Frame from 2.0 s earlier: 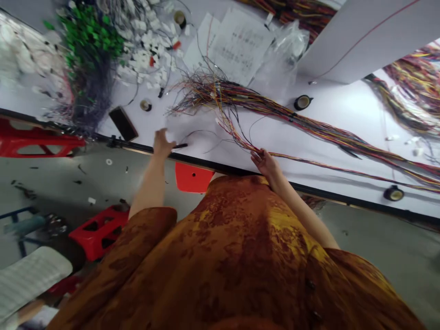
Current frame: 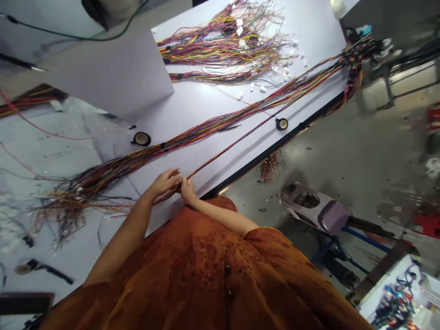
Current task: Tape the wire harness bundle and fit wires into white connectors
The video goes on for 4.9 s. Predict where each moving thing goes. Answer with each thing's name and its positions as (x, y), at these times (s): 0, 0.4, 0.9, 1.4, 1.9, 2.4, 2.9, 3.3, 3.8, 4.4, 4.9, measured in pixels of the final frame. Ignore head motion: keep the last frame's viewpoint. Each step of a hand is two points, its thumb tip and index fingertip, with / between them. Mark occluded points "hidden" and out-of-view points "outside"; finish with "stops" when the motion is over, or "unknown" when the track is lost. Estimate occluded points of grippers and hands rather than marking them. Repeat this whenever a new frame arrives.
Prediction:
black tape roll: (282, 124) (282, 124) (240, 152) (215, 161) (183, 174) (192, 188) (185, 182) (192, 191) (201, 181) (209, 171) (210, 170)
thin multicolored wire bundle: (223, 151) (225, 147) (219, 151) (213, 162) (209, 168) (212, 167) (211, 169) (216, 166) (211, 158) (208, 154) hidden
left hand: (184, 178)/(182, 174) (189, 172)/(192, 174) (182, 180)/(182, 185) (184, 187)/(187, 188) (183, 192)/(185, 194) (181, 190)/(183, 193) (182, 193)/(183, 199) (185, 192)/(184, 195) (185, 181)/(183, 187) (172, 166)/(177, 174) unknown

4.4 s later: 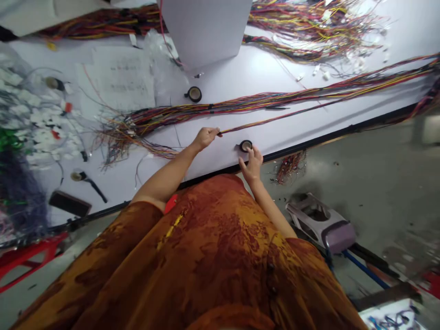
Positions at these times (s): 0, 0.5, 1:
right hand: (241, 159)/(246, 150) (289, 215)/(287, 214) (399, 125)/(398, 121)

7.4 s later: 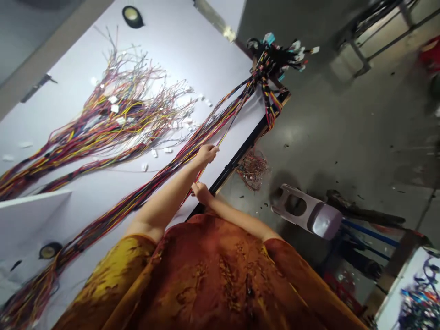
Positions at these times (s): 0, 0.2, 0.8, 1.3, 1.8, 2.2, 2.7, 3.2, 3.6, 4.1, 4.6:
black tape roll: (140, 254) (140, 254) (140, 254) (164, 226) (185, 202) (200, 184) (186, 182) (186, 181) (176, 184) (194, 189) (193, 199)
thin multicolored wire bundle: (187, 195) (205, 169) (197, 189) (177, 203) (163, 217) (157, 223) (157, 226) (168, 227) (158, 221) (163, 227) (157, 228)
left hand: (218, 151)/(216, 154) (215, 157)/(216, 163) (219, 147)/(221, 150) (208, 170)/(213, 172) (187, 183)/(194, 185) (182, 187)/(188, 187) (186, 190)/(190, 191) (184, 193)/(188, 197) (187, 192)/(191, 192) (184, 190)/(188, 197) (190, 187)/(189, 192)
right hand: (191, 181)/(192, 188) (216, 160)/(217, 162) (201, 170)/(199, 179) unknown

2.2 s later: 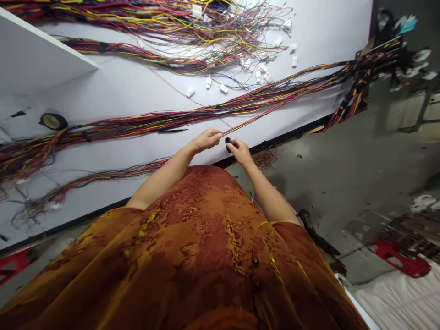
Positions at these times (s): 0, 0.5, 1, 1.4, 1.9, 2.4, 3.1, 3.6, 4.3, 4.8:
black tape roll: (228, 144) (225, 134) (224, 132) (223, 129) (232, 144) (229, 153) (216, 139) stops
thin multicolored wire bundle: (182, 157) (181, 159) (196, 166) (185, 155) (192, 163) (178, 161) (175, 154) (181, 154) (151, 161) (122, 169)
slim black pen-like tool: (172, 131) (172, 131) (172, 131) (172, 131) (172, 131) (172, 131) (172, 131) (160, 112) (161, 85) (161, 85)
left hand: (223, 136)/(226, 139) (225, 140)/(227, 144) (228, 143)/(225, 149) (226, 144)/(227, 146) (232, 139)/(227, 149) (229, 141)/(226, 145) (186, 141)/(191, 149) (122, 185)/(124, 191) (61, 202)/(75, 204) (87, 185)/(99, 180)
right hand: (227, 144)/(228, 148) (224, 133)/(223, 134) (227, 146)/(226, 139) (228, 138)/(225, 135) (227, 141)/(223, 129) (227, 145)/(228, 150) (198, 152)/(199, 152) (170, 114)/(168, 110) (183, 138)/(188, 145) unknown

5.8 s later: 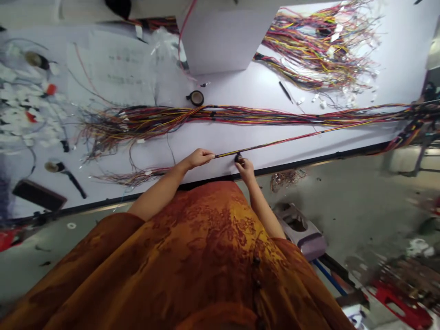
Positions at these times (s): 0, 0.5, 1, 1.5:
black tape roll: (239, 159) (218, 168) (220, 158) (218, 157)
thin multicolored wire bundle: (254, 148) (254, 153) (255, 158) (259, 153)
left hand: (215, 157)/(216, 159) (217, 163)/(217, 165) (218, 167)/(217, 171) (218, 165)/(218, 166)
right hand: (236, 163)/(237, 161) (218, 174)/(218, 172) (225, 167)/(226, 165) (217, 168)/(216, 162)

